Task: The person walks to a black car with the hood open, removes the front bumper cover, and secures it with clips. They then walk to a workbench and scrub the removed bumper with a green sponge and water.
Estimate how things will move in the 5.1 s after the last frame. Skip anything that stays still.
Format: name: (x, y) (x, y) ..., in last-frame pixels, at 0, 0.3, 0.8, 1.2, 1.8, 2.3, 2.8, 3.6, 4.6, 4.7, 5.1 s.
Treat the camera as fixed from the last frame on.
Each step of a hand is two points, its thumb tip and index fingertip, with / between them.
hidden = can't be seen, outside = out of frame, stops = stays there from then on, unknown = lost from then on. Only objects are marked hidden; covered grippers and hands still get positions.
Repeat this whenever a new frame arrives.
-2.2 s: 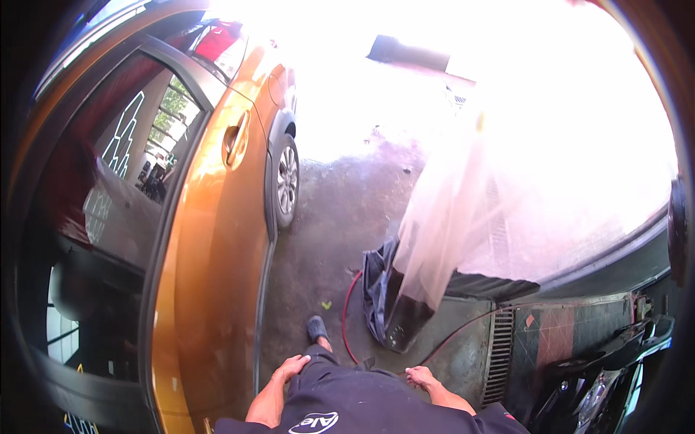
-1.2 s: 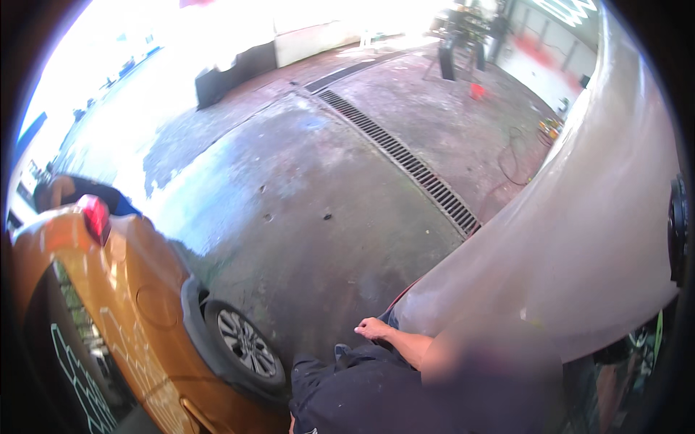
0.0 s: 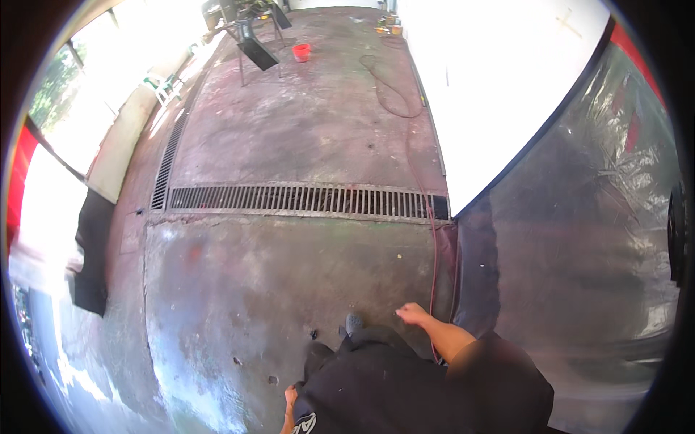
left hand: (293, 393)/(291, 394) (275, 311)/(274, 316) (237, 193)/(236, 199) (260, 146)/(257, 153) (277, 97)/(275, 103) (291, 47)/(289, 52) (305, 37)/(299, 45) (300, 37)/(300, 40) (306, 35)/(307, 38) (306, 38)/(307, 41) (296, 51)/(297, 54)
right hand: (386, 325)/(390, 327) (344, 248)/(349, 251) (335, 182)/(332, 198) (329, 132)/(331, 141) (320, 75)/(328, 81) (320, 47)/(324, 49) (323, 38)/(324, 40) (309, 23)/(311, 24) (298, 31)/(298, 33) (298, 36)/(297, 37) (289, 53)/(289, 55)

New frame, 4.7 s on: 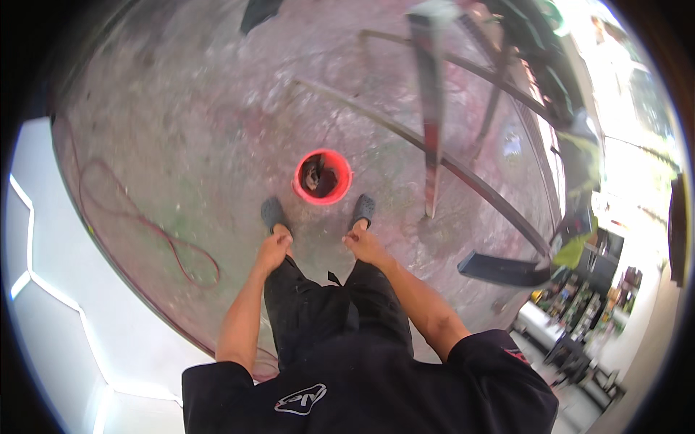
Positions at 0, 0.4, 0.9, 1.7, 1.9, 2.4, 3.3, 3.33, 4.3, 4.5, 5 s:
green sanding block: hidden hidden hidden hidden hidden hidden (327, 185) (326, 185) (328, 186) (331, 184) (351, 183)
folded black sandpaper: hidden hidden (321, 176) (323, 172) (320, 169) (343, 175) (355, 174) (354, 174) (339, 184) (344, 184) (367, 177)
left hand: (289, 237)/(287, 236) (314, 193)/(313, 193) (323, 184)/(315, 182) (319, 177)/(312, 175) (319, 178)/(316, 178) (316, 179)/(314, 174) (326, 192)/(320, 184) (327, 192)/(321, 184) (335, 197)/(318, 180) (339, 196)/(320, 178) (345, 187)/(336, 173)
right hand: (345, 238)/(349, 237) (339, 181)/(342, 183) (325, 177)/(329, 174) (328, 172)/(329, 164) (331, 172)/(333, 162) (342, 180)/(348, 177) (358, 173)/(357, 167) (358, 173)/(357, 167) (340, 174)/(333, 176) (345, 172)/(336, 174) (360, 165)/(352, 169)

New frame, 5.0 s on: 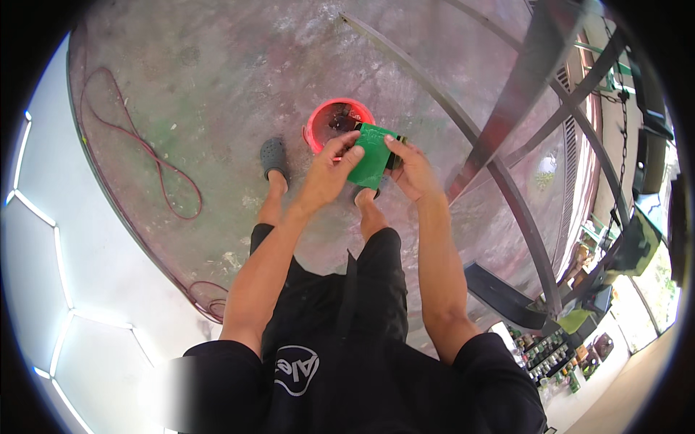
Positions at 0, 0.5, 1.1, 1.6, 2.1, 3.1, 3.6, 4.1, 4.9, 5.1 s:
green sanding block: (371, 156) (395, 190) (474, 226) (529, 270) (624, 265) (646, 254) (630, 272) (651, 246) (635, 275) (652, 244)
folded black sandpaper: (394, 155) (439, 190) (499, 201) (550, 254) (630, 267) (636, 270) (638, 272) (657, 248) (641, 277) (644, 271)
left hand: (363, 159)/(356, 137) (379, 187)/(356, 138) (482, 254)/(498, 211) (516, 275)/(540, 251) (613, 274)/(633, 261) (637, 264)/(651, 251) (631, 271)/(643, 261) (642, 258)/(656, 245) (630, 280)/(645, 271) (641, 258)/(656, 243)
right hand: (391, 137)/(378, 139) (449, 165)/(415, 159) (496, 218)/(468, 192) (554, 289)/(532, 267) (655, 267)/(653, 254) (657, 203)/(657, 180) (658, 206)/(657, 184) (658, 205)/(657, 182) (657, 205)/(656, 183) (655, 199)/(655, 177)

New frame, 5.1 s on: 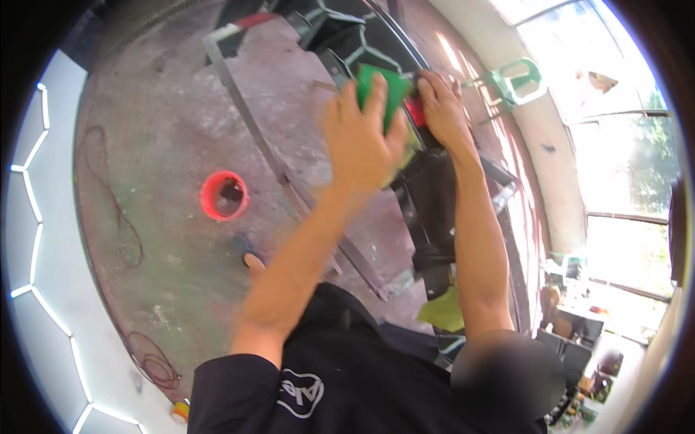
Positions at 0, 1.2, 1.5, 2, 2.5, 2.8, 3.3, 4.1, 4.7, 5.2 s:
green sanding block: (383, 95) (375, 98) (377, 111) (398, 128) (340, 88) (337, 86) (389, 103) (384, 98) (395, 125) (400, 119)
folded black sandpaper: (425, 136) (395, 92) (398, 105) (419, 119) (351, 78) (348, 76) (408, 92) (404, 91) hidden hidden
left hand: (407, 129)/(387, 89) (400, 127)/(374, 90) (402, 138)/(373, 104) (405, 129)/(368, 102) (371, 93)/(335, 84) (367, 89)/(334, 82) (402, 107)/(364, 87) (406, 129)/(378, 92) (411, 146)/(384, 109) (415, 132)/(388, 95)

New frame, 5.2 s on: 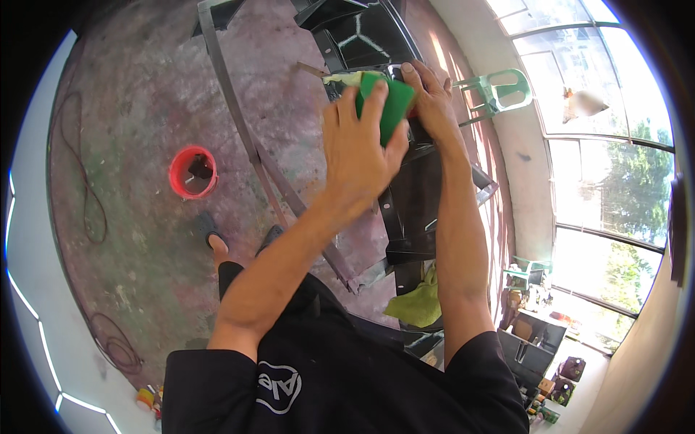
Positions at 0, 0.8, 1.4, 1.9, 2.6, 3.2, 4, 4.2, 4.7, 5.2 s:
green sanding block: (387, 105) (379, 114) (385, 150) (331, 68) (358, 72) (351, 71) (333, 68) (378, 104) (315, 77) (358, 129)
folded black sandpaper: hidden hidden (408, 149) (347, 58) (359, 59) (369, 60) (346, 59) (399, 95) (326, 65) (377, 121)
left hand: (401, 120)/(378, 79) (392, 135)/(370, 95) (394, 149)/(366, 111) (368, 84)/(332, 68) (372, 79)/(333, 60) (364, 79)/(332, 61) (360, 79)/(325, 62) (387, 108)/(349, 80) (346, 94)/(312, 78) (369, 130)/(336, 103)
right hand: (406, 69)/(413, 63) (409, 66)/(401, 58) (411, 66)/(403, 60) stops

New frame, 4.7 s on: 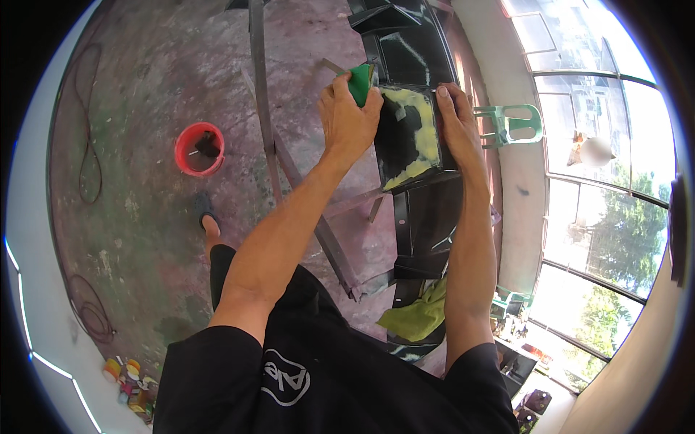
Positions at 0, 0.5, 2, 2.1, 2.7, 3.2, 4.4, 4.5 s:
green sanding block: (359, 84) (392, 144) (202, 166) (197, 170) (197, 153) (189, 159) (408, 111) (419, 165)
folded black sandpaper: (374, 75) (413, 141) (211, 161) (206, 164) (204, 153) (187, 150) (431, 109) (442, 163)
left hand: (387, 108)/(356, 83) (403, 148)/(377, 115) (198, 157)/(208, 151) (192, 162)/(201, 155) (191, 151)/(193, 156) (192, 152)/(189, 151) (422, 128)/(408, 97) (430, 177)/(419, 144)
right hand: (442, 92)/(441, 88) (444, 93)/(442, 89) (471, 110)/(471, 100) (477, 115)/(480, 104) (460, 86)/(469, 90) (480, 112)/(480, 111) (444, 84)/(438, 79) (447, 89)/(443, 84)

